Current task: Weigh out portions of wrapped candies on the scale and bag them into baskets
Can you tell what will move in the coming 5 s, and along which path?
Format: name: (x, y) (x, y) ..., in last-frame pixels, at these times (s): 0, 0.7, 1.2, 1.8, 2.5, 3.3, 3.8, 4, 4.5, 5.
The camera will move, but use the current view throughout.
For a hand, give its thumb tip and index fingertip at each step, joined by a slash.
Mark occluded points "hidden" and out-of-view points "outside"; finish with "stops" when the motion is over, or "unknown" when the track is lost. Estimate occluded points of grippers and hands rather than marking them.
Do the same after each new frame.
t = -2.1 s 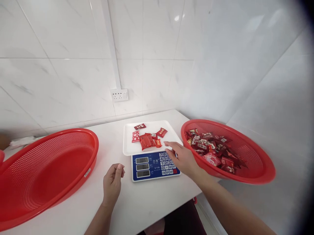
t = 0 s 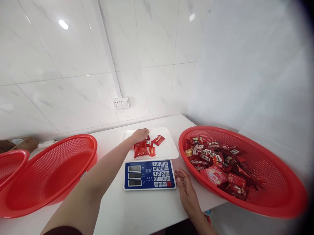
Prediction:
red wrapped candy: (158, 140) (168, 139) (176, 207) (160, 214) hidden hidden hidden hidden hidden hidden
red candy with white label: hidden hidden hidden hidden hidden (207, 148) (171, 142) (154, 139) (152, 142) (152, 142)
left hand: (150, 134)/(149, 132) (168, 141)/(172, 134) (172, 216)/(184, 206) (158, 216)/(152, 227) (147, 198)/(149, 204) (150, 200)/(151, 207) (149, 200)/(150, 206) (149, 200)/(150, 207) (150, 206)/(152, 211) (151, 204)/(153, 209)
right hand: (178, 177)/(177, 169) (179, 178)/(178, 170) (178, 208)/(172, 214) (160, 215)/(156, 225) (230, 165)/(229, 156) (209, 150)/(211, 156) (176, 144)/(181, 151) (159, 141)/(160, 147) (161, 168)/(160, 165) (158, 199)/(162, 209)

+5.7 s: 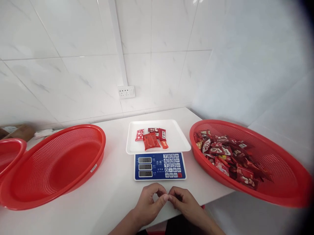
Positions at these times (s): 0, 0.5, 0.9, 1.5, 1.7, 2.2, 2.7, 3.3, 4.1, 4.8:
dark red candy with white print: (153, 130) (153, 130) (153, 130) (153, 130) (153, 130) (153, 130) (153, 130) (153, 132) (165, 175) (115, 172)
red packet with white dots: (140, 135) (140, 133) (142, 130) hidden hidden hidden hidden (71, 171) stops
large red snack packet: (151, 141) (151, 141) (151, 141) (152, 141) (152, 140) (115, 132) (102, 144) (85, 160) stops
left hand: (168, 195)/(166, 199) (142, 133)/(141, 134) (144, 131)/(141, 128) (159, 150)/(154, 142) (156, 144)/(153, 142) (108, 126)/(112, 131) (109, 138)/(107, 130) (155, 132)/(153, 128) (171, 185)/(169, 172) (106, 158)/(105, 157)
right hand: (166, 193)/(173, 203) (167, 197)/(172, 204) (167, 198)/(171, 205) (167, 199)/(171, 205) (167, 198)/(171, 206) (167, 198)/(169, 205) (167, 199)/(167, 204) (168, 200)/(168, 205) (174, 172)/(172, 177) (163, 145)/(163, 143)

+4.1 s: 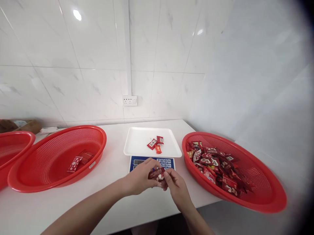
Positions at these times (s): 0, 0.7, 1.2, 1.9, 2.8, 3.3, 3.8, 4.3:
dark red candy with white print: (156, 175) (113, 168) (84, 164) stops
small orange-red candy: (158, 149) (158, 149) (139, 161) (139, 166) (135, 167) (97, 163) (58, 160) hidden
red candy with white label: (153, 144) (153, 144) (150, 144) (138, 153) (133, 155) (85, 147) (90, 145) (90, 145)
red candy with white label: (160, 140) (160, 140) (160, 140) (160, 140) (137, 158) (87, 144) (109, 139) (109, 139)
left hand: (160, 182)/(159, 171) (108, 153)/(106, 153) (142, 158)/(143, 157) (138, 159)/(141, 158) (134, 154)/(141, 157) (91, 144)/(87, 139) (121, 163)/(119, 153) (130, 165)/(126, 155)
right hand: (164, 171)/(162, 177) (158, 150)/(158, 148) (153, 151)/(147, 150) (140, 154)/(136, 144) (140, 159)/(136, 155) (159, 176)/(155, 168) (179, 179)/(175, 172) (205, 170)/(201, 154)

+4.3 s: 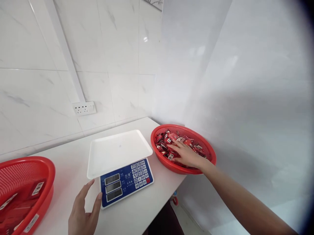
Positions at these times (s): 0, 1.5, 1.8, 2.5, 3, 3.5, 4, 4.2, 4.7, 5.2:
red candy with gold character: hidden hidden hidden (169, 141) (143, 143) (118, 157) stops
small red and cream candy: hidden hidden hidden hidden hidden (127, 144) (134, 154) stops
left hand: (99, 193)/(91, 181) (96, 193)/(94, 187) (96, 193)/(94, 187) (97, 193)/(97, 189) (97, 193)/(99, 189) (93, 193)/(95, 189) (93, 193)/(94, 189) (93, 194)/(94, 190) (99, 194)/(97, 189) (96, 193)/(95, 188)
right hand: (172, 159)/(167, 146) (171, 144)/(167, 143) (175, 138)/(175, 139) (172, 141)/(168, 136) (148, 143)/(146, 137) (122, 146)/(121, 138) (134, 131)/(135, 127) (158, 136)/(156, 129) (188, 153)/(182, 143) (179, 136)/(177, 129)

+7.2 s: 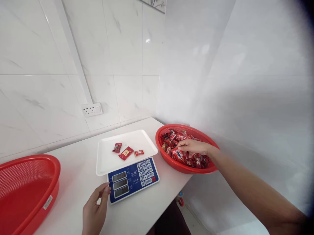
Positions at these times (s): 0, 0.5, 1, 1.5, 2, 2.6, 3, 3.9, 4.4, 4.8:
puffy red candy: (178, 154) (127, 138) stops
red candy with dark patch: hidden hidden hidden hidden hidden (150, 136) (133, 146) stops
maroon packet with cream lettering: hidden hidden hidden hidden hidden (150, 142) (154, 148) (153, 181) (131, 201) (121, 199)
small bright red candy: hidden hidden hidden hidden hidden hidden hidden hidden (139, 195) (133, 152)
left hand: (109, 189)/(107, 185) (105, 189)/(106, 185) (109, 190)/(107, 186) (107, 189)/(106, 185) (109, 189)/(108, 185) (106, 188)/(107, 185) (105, 190)/(107, 185) (108, 191)/(110, 187) (135, 199)/(136, 186) (125, 197)/(128, 194)
right hand: (177, 150)/(181, 152) (157, 136)/(154, 135) (193, 148)/(190, 141) (191, 138)/(189, 138) (187, 149)/(184, 145) (148, 136)/(149, 134) (154, 143)/(155, 140) (153, 174)/(153, 171) (135, 195)/(131, 189) (132, 150)/(132, 141)

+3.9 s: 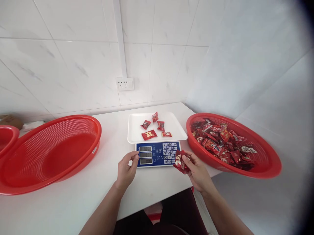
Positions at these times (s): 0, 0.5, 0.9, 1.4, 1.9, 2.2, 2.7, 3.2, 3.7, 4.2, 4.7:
maroon packet with cream lettering: (180, 161) (157, 170) (149, 165) (160, 178) (160, 179) (161, 182) (162, 181) (164, 184) (202, 155) hidden hidden
small bright red candy: hidden (161, 168) (162, 131) (158, 131) stops
red plastic basket: (51, 152) (51, 152) (51, 152) (51, 152) (51, 152) (51, 152) (51, 152) (51, 152) (51, 152) (54, 150) (92, 135)
left hand: (138, 156)/(139, 154) (162, 170)/(161, 160) (153, 166)/(154, 164) (163, 185)/(161, 186) (164, 184)/(160, 189) (165, 189)/(158, 193) (165, 185)/(158, 191) (168, 193)/(153, 189) (155, 171)/(150, 181) (93, 152)/(87, 147) (116, 142)/(113, 140)
right hand: (183, 155)/(181, 153) (162, 167)/(157, 161) (165, 128)/(165, 119) (165, 178)/(166, 182) (160, 175)/(168, 188) (160, 179)/(165, 190) (162, 177)/(162, 190) (163, 179)/(165, 194) (208, 154)/(196, 163) (197, 155)/(188, 156) (195, 157)/(188, 158)

